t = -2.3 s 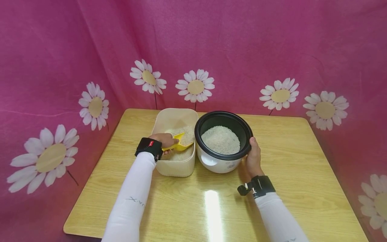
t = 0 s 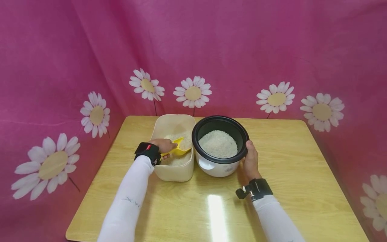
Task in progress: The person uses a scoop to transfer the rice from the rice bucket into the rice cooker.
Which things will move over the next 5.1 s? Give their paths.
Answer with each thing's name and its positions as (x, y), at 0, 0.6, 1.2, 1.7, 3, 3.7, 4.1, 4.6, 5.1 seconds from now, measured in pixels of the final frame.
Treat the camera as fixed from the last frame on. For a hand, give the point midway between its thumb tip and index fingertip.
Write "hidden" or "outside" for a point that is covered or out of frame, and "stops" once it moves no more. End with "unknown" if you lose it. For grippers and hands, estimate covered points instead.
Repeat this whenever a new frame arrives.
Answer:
yellow plastic scoop: (179, 147) (179, 143) (178, 141) (175, 137) (180, 123) (204, 133) (212, 135) (213, 132) (211, 125)
left hand: (179, 147) (177, 145) (176, 143) (172, 142) (174, 132) (195, 141) (203, 143) (204, 140) (203, 136)

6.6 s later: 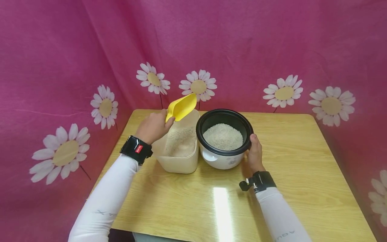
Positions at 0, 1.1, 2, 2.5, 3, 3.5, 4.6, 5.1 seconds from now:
yellow plastic scoop: (180, 109) (172, 127) (175, 133) (174, 138) (175, 145) (171, 148) stops
left hand: (175, 119) (169, 134) (171, 139) (172, 143) (172, 145) (167, 146) stops

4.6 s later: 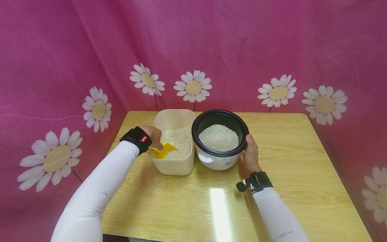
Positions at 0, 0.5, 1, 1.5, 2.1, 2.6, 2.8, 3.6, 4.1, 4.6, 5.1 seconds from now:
yellow plastic scoop: (163, 150) (165, 151) (168, 153) (169, 153) (171, 153) (172, 153) (172, 153) (177, 150) (179, 146) (178, 142) (180, 136)
left hand: (163, 146) (163, 149) (167, 149) (169, 152) (170, 153) (171, 153) (171, 152) (176, 149) (177, 148) (177, 146) (176, 143)

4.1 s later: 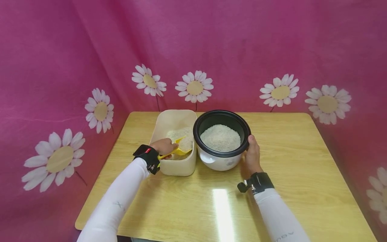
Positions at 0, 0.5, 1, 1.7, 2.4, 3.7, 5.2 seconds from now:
yellow plastic scoop: (181, 147) (180, 143) (181, 136) (181, 134) (178, 131) (188, 121) (201, 118)
left hand: (178, 148) (178, 146) (178, 143) (177, 142) (174, 141) (183, 134) (193, 131)

